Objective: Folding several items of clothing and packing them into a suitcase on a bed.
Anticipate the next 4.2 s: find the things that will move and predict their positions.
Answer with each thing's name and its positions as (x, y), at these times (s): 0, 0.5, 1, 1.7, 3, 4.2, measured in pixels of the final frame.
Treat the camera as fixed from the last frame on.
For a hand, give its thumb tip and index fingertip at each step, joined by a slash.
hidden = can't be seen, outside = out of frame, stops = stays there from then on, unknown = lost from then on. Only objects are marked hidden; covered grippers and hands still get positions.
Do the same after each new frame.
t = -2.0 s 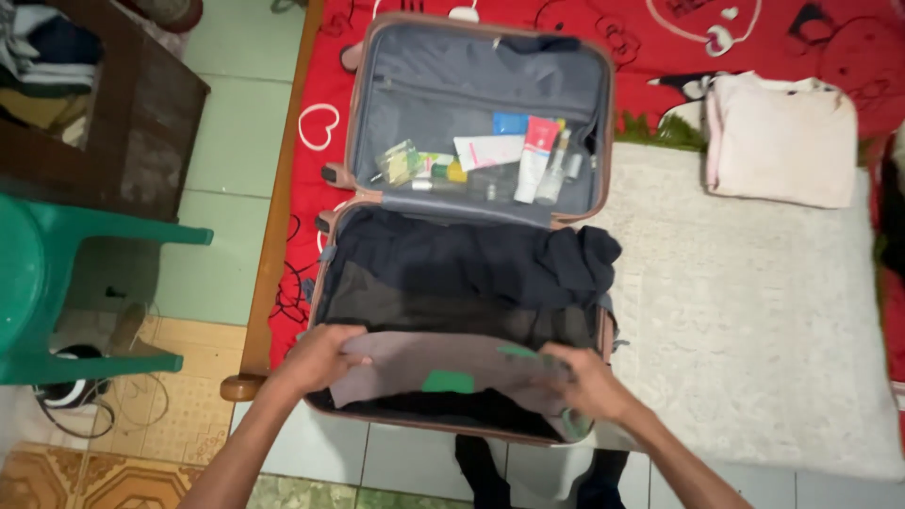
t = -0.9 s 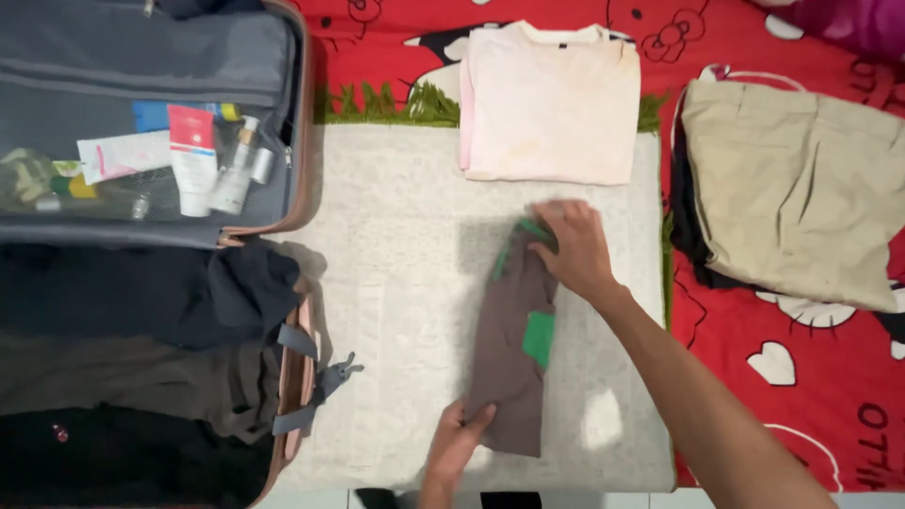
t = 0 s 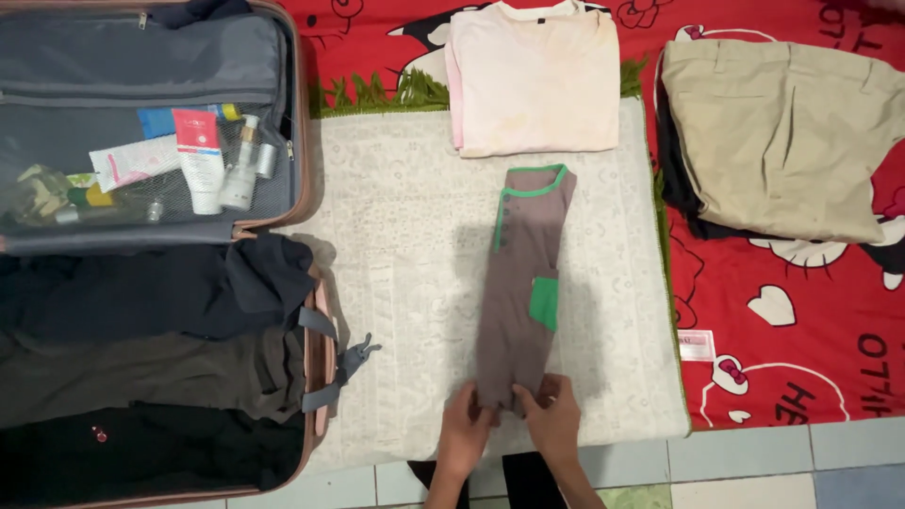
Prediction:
mauve-grey shirt with green trim: (520, 290) (534, 291) (543, 295) (597, 298) (553, 241) (470, 261)
left hand: (490, 404)/(489, 388) (493, 394)/(514, 385) (464, 378)/(493, 364) (509, 292)/(474, 235) (480, 205)/(484, 187) (398, 174)/(375, 164)
right hand: (517, 385)/(539, 376) (552, 370)/(541, 350) (596, 367)/(577, 340) (723, 333)/(689, 307) (659, 208)/(630, 206) (525, 151)/(511, 156)

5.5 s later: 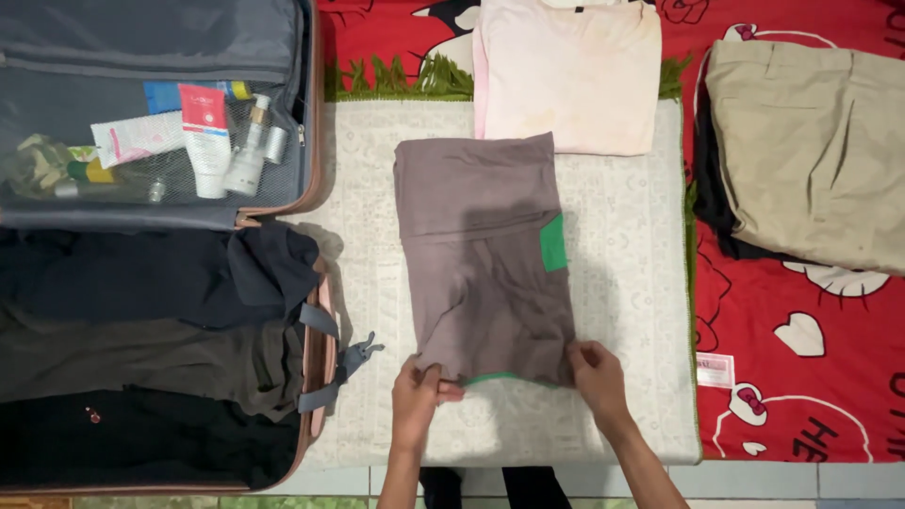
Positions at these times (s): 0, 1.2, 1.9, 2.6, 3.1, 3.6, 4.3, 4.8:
mauve-grey shirt with green trim: (485, 262) (482, 239) (514, 245) (577, 69) (570, 80) stops
left hand: (436, 368)/(435, 365) (395, 246)/(403, 249) (438, 250)/(442, 250) (498, 127)/(483, 123) (455, 156)/(458, 158) (272, 296)/(273, 284) (109, 301)/(104, 246) (97, 407)/(96, 370)
right hand: (573, 349)/(566, 349) (579, 215)/(565, 222) (575, 256)/(572, 259) (639, 128)/(641, 122) (620, 192)/(628, 186) (396, 298)/(406, 276) (263, 305)/(199, 254) (253, 429)/(254, 387)

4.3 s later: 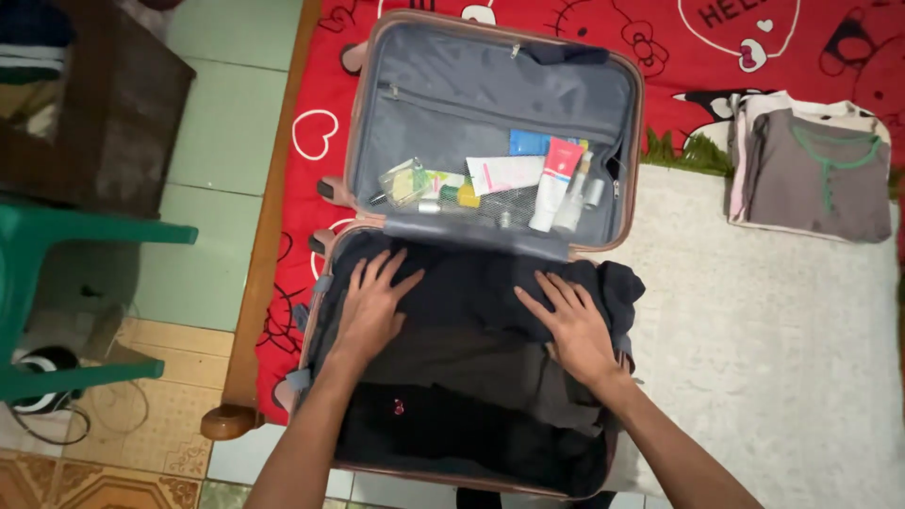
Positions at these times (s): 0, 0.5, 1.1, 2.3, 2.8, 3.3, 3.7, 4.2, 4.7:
black T-shirt with cherry logo: (474, 436) (474, 436) (445, 430) (485, 442) (816, 434) (827, 306) (840, 338) (807, 344) (801, 365)
left hand: (401, 318)/(420, 269) (369, 418)/(372, 382) (334, 412)/(346, 392) (326, 408)/(336, 378) (673, 471)/(668, 436) (690, 355)/(703, 324) (721, 421)/(713, 360) (713, 350)/(718, 320) (694, 391)/(676, 380)
right hand: (552, 341)/(519, 288) (517, 459)/(517, 418) (519, 469)/(527, 432) (598, 448)/(604, 436) (838, 407)/(845, 401) (865, 334)/(843, 293) (868, 362)/(870, 326) (824, 353)/(812, 347) (780, 417)/(754, 409)

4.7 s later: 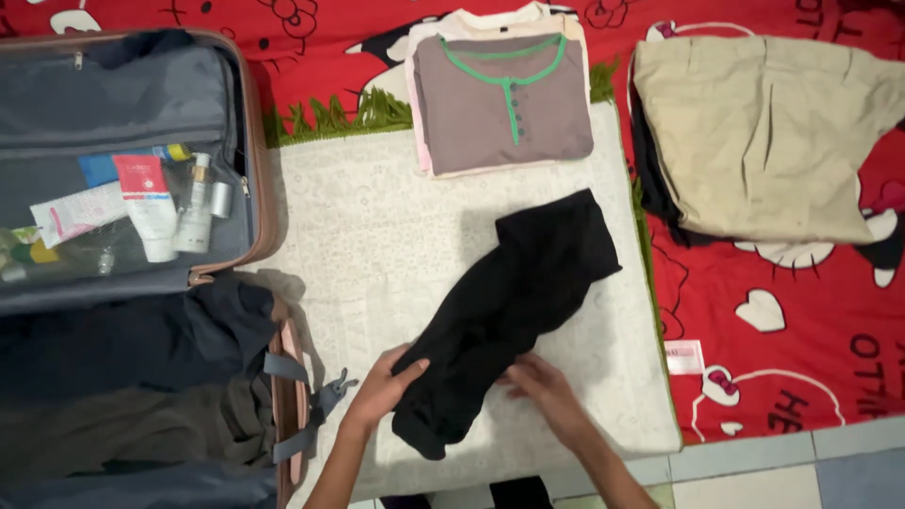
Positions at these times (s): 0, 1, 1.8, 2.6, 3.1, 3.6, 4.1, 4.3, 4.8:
black T-shirt with cherry logo: (498, 314) (540, 326) (526, 299) (505, 310) (502, 313) (508, 328) (516, 328) (516, 330) (518, 341)
left hand: (425, 363)/(422, 350) (523, 198)/(516, 191) (456, 205)/(439, 197) (410, 249)/(398, 238) (482, 424)/(477, 424) (449, 445)/(433, 414) (495, 456)/(467, 445) (500, 459)/(482, 455) (469, 453)/(455, 426)
right hand: (512, 366)/(503, 359) (574, 236)/(583, 210) (601, 210)/(614, 198) (583, 237)/(584, 239) (553, 390)/(555, 380) (566, 414)/(564, 408) (593, 409)/(591, 421) (596, 417)/(593, 413) (600, 427)/(618, 393)

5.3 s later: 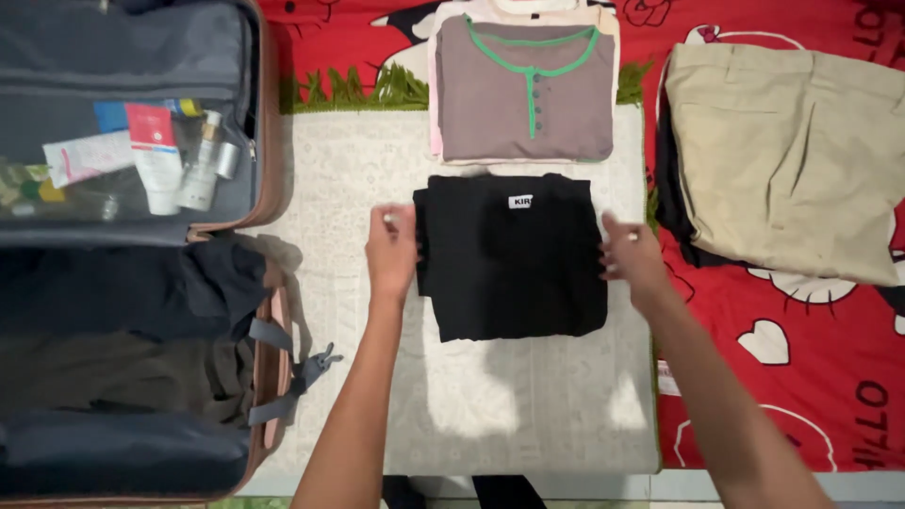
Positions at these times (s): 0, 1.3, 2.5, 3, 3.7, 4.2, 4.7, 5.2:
black T-shirt with cherry logo: (512, 257) (501, 280) (504, 281) (543, 132) (524, 64) (536, 72) stops
left hand: (410, 206)/(406, 215) (426, 338)/(414, 342) (453, 269)/(440, 269) (463, 106)/(456, 100) (428, 113)/(415, 110) (327, 285)/(309, 253) (67, 371)/(39, 343) (41, 411)/(26, 340)
right hand: (603, 219)/(599, 239) (591, 337)/(584, 327) (577, 272)/(572, 273) (642, 121)/(635, 123) (626, 112)/(646, 105) (410, 284)/(406, 263) (176, 378)/(162, 346) (226, 398)/(176, 348)

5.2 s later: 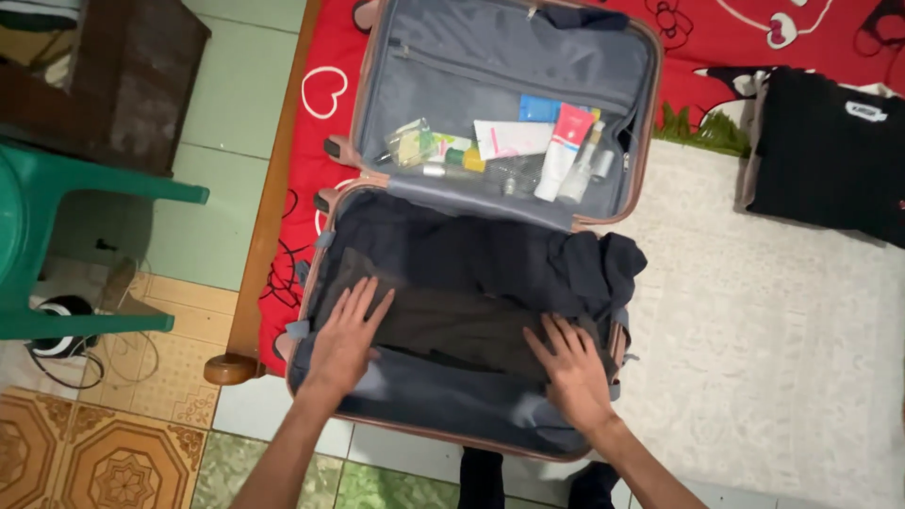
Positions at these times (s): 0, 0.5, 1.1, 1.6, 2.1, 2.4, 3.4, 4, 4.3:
dark grey garment: (455, 329) (461, 323) (468, 325) (510, 322) (780, 390) (815, 379) (780, 382) (786, 342) (769, 345)
left hand: (371, 351)/(389, 285) (377, 347)/(394, 284) (435, 358)/(454, 292) (375, 337)/(406, 280) (668, 382)/(730, 357) (694, 364)/(753, 341) (704, 313)/(704, 300) (686, 260)/(663, 244) (661, 359)/(637, 352)
right hand: (552, 378)/(527, 323) (575, 354)/(559, 320) (559, 376)/(536, 323) (626, 348)/(621, 310) outside outside (902, 395)/(887, 382) outside outside

